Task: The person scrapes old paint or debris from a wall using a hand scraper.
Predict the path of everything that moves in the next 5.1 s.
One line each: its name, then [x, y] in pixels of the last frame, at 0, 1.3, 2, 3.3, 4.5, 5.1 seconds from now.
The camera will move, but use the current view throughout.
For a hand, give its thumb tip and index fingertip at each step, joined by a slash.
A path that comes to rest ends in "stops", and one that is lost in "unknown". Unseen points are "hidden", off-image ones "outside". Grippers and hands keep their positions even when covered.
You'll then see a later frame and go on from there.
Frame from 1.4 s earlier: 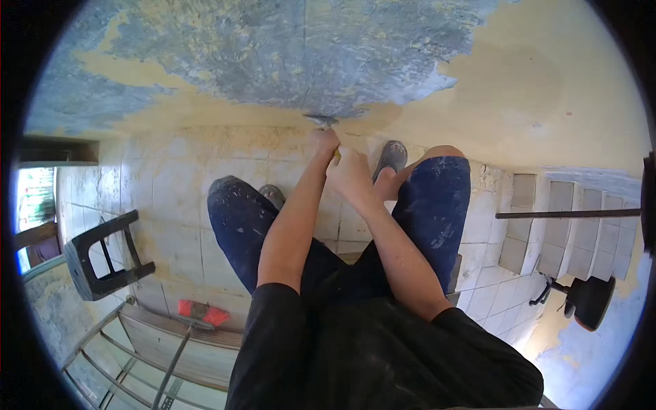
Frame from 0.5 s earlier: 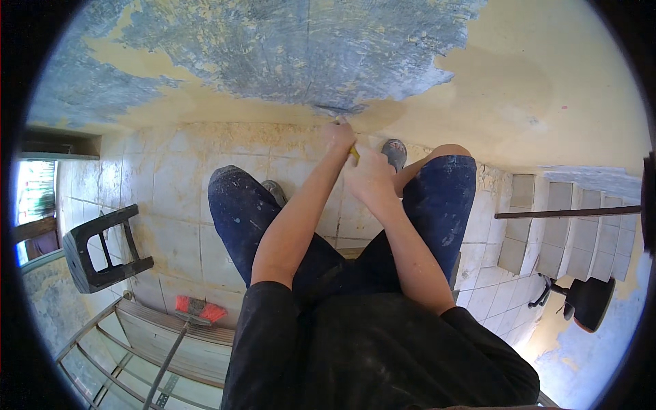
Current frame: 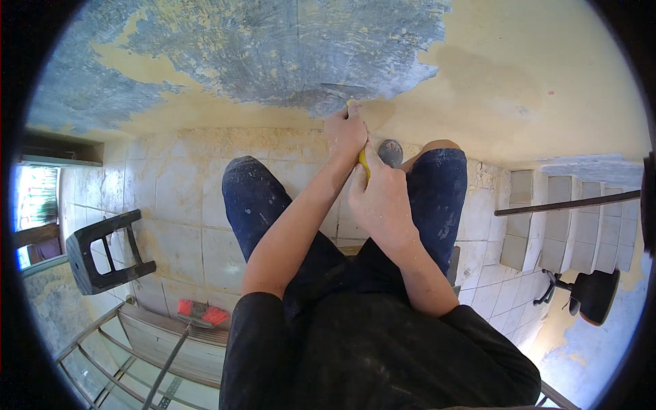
yellow-handled paint scraper: [356, 125] [342, 125] [355, 133] [389, 130] [380, 141] [377, 130]
left hand: [356, 100]/[365, 122] [344, 100]/[353, 121] [353, 113]/[358, 125] [388, 109]/[396, 126] [380, 121]/[383, 133] [375, 109]/[382, 123]
right hand: [364, 172]/[366, 148] [352, 160]/[354, 157] [364, 175]/[367, 160] [400, 170]/[402, 148] [388, 177]/[392, 177] [387, 156]/[390, 154]

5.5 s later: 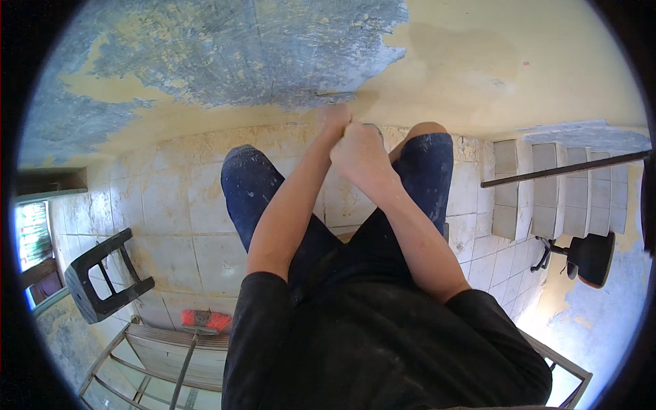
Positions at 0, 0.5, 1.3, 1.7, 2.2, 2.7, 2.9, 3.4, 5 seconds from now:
yellow-handled paint scraper: [343, 115] [340, 126] [323, 134] [345, 119] [327, 130] [309, 147] [301, 146] [259, 156] [272, 162]
left hand: [341, 110]/[343, 120] [339, 114]/[339, 125] [329, 116]/[326, 128] [340, 100]/[349, 114] [332, 120]/[329, 129] [313, 138]/[316, 144] [301, 139]/[300, 141] [261, 137]/[264, 141] [277, 189]/[278, 208]
right hand: [351, 137]/[351, 134] [348, 151]/[356, 152] [330, 137]/[337, 137] [354, 148]/[361, 152] [333, 136]/[340, 140] [311, 167]/[320, 172] [307, 160]/[315, 174] [271, 143]/[246, 112] [273, 144]/[271, 140]

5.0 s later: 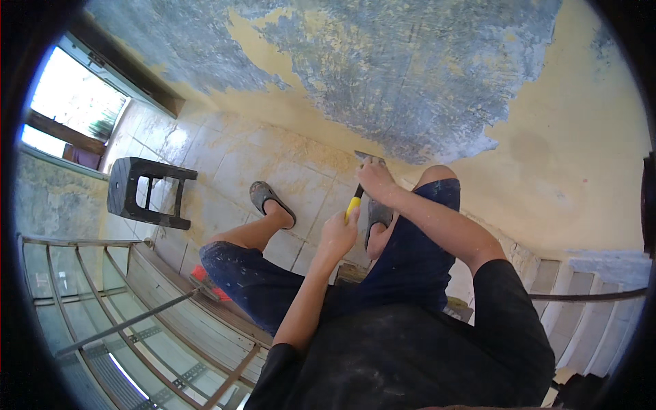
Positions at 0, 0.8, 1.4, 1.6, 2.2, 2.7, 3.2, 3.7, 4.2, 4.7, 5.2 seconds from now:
yellow-handled paint scraper: [361, 188] [373, 172] [374, 172] [373, 171] [372, 179] [381, 174] [369, 176] [365, 169] [359, 161] [351, 165] [364, 165]
left hand: [358, 209]/[348, 225] [370, 189]/[368, 200] [376, 189]/[373, 200] [377, 188]/[373, 200] [374, 194]/[371, 204] [383, 192]/[380, 200] [370, 185]/[369, 195] [367, 191]/[364, 200] [360, 178]/[358, 187] [349, 175]/[348, 184] [359, 185]/[357, 194]
right hand: [367, 175]/[367, 171] [378, 158]/[373, 167] [376, 159]/[372, 169] [373, 160]/[370, 168] [369, 173]/[369, 182] [381, 165]/[379, 178] [367, 176]/[369, 182] [365, 161]/[365, 174] [360, 150]/[360, 165] [351, 167]/[356, 171] [364, 153]/[367, 165]

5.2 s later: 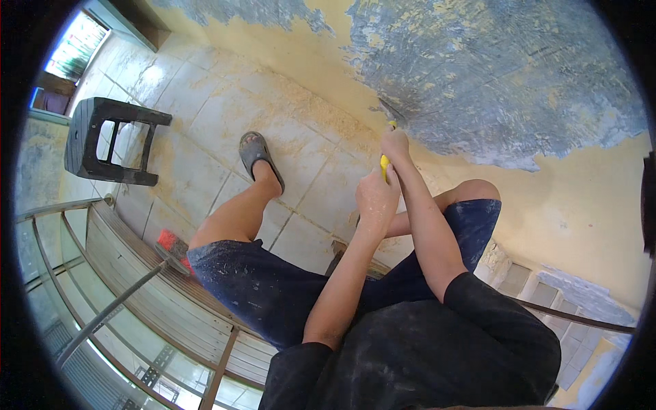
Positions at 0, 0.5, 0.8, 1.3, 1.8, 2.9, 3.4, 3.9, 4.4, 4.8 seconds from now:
yellow-handled paint scraper: [388, 142] [373, 139] [369, 149] [381, 130] [376, 133] [382, 129] [367, 137] [375, 132] [364, 129] [360, 129]
left hand: [390, 169]/[383, 177] [378, 156]/[373, 166] [373, 161]/[367, 170] [383, 155]/[375, 165] [380, 157]/[372, 165] [392, 153]/[385, 165] [369, 150]/[365, 161] [377, 150]/[373, 161] [360, 141]/[356, 153] [355, 145]/[350, 156]
right hand: [385, 127]/[383, 140] [371, 125]/[370, 136] [361, 145]/[364, 150] [378, 114]/[376, 128] [375, 116]/[372, 133] [376, 122]/[375, 134] [359, 136]/[361, 138] [371, 120]/[372, 129] [361, 123]/[363, 131] [359, 128]/[362, 131]

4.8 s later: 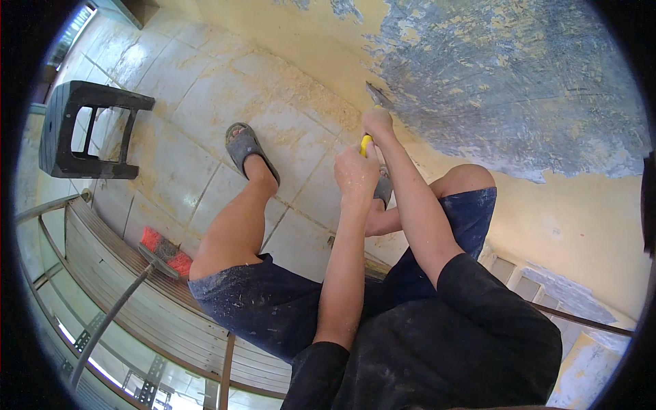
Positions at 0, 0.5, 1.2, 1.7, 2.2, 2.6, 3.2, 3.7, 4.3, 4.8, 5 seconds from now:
yellow-handled paint scraper: [371, 124] [377, 119] [375, 133] [375, 120] [375, 137] [384, 116] [382, 114] [375, 106] [368, 118] [374, 108] [370, 106]
left hand: [373, 143]/[364, 154] [382, 137]/[374, 150] [383, 151]/[373, 163] [378, 137]/[372, 148] [387, 149]/[378, 157] [398, 142]/[386, 154] [393, 135]/[383, 147] [390, 129]/[380, 137] [379, 135]/[369, 149] [381, 128]/[368, 142] [377, 125]/[366, 139]
right hand: [365, 121]/[367, 125] [367, 120]/[370, 123] [366, 130]/[368, 131] [367, 118]/[368, 120] [366, 135]/[369, 134] [373, 114]/[375, 116] [372, 110]/[373, 114] [366, 110]/[367, 110] [356, 120]/[356, 121] [362, 100]/[362, 104] [360, 97]/[361, 103]

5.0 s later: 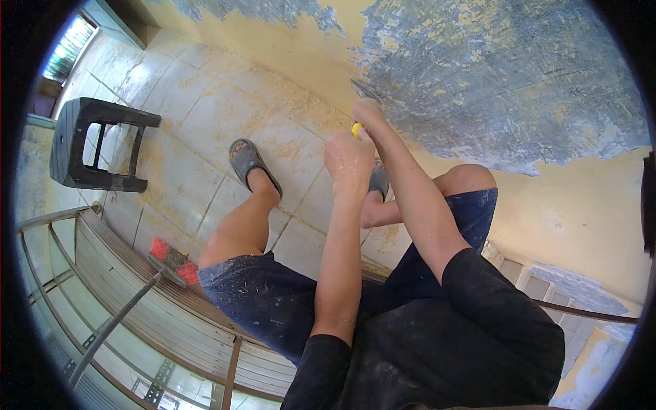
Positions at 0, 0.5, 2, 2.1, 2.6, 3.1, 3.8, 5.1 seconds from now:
yellow-handled paint scraper: [361, 115] [363, 144] [366, 140] [366, 153] [374, 124] [370, 120] [370, 132] [374, 136]
left hand: [366, 132]/[357, 146] [375, 149]/[370, 158] [370, 149]/[365, 153] [376, 158]/[371, 161] [382, 146]/[371, 158] [378, 139]/[370, 152] [379, 152]/[368, 162] [380, 155]/[368, 165]
right hand: [354, 108]/[355, 113] [353, 145]/[353, 146] [358, 140]/[355, 140] [362, 149]/[357, 149] [363, 123]/[366, 125] [360, 123]/[362, 122] [362, 131]/[363, 133] [371, 128]/[372, 131]

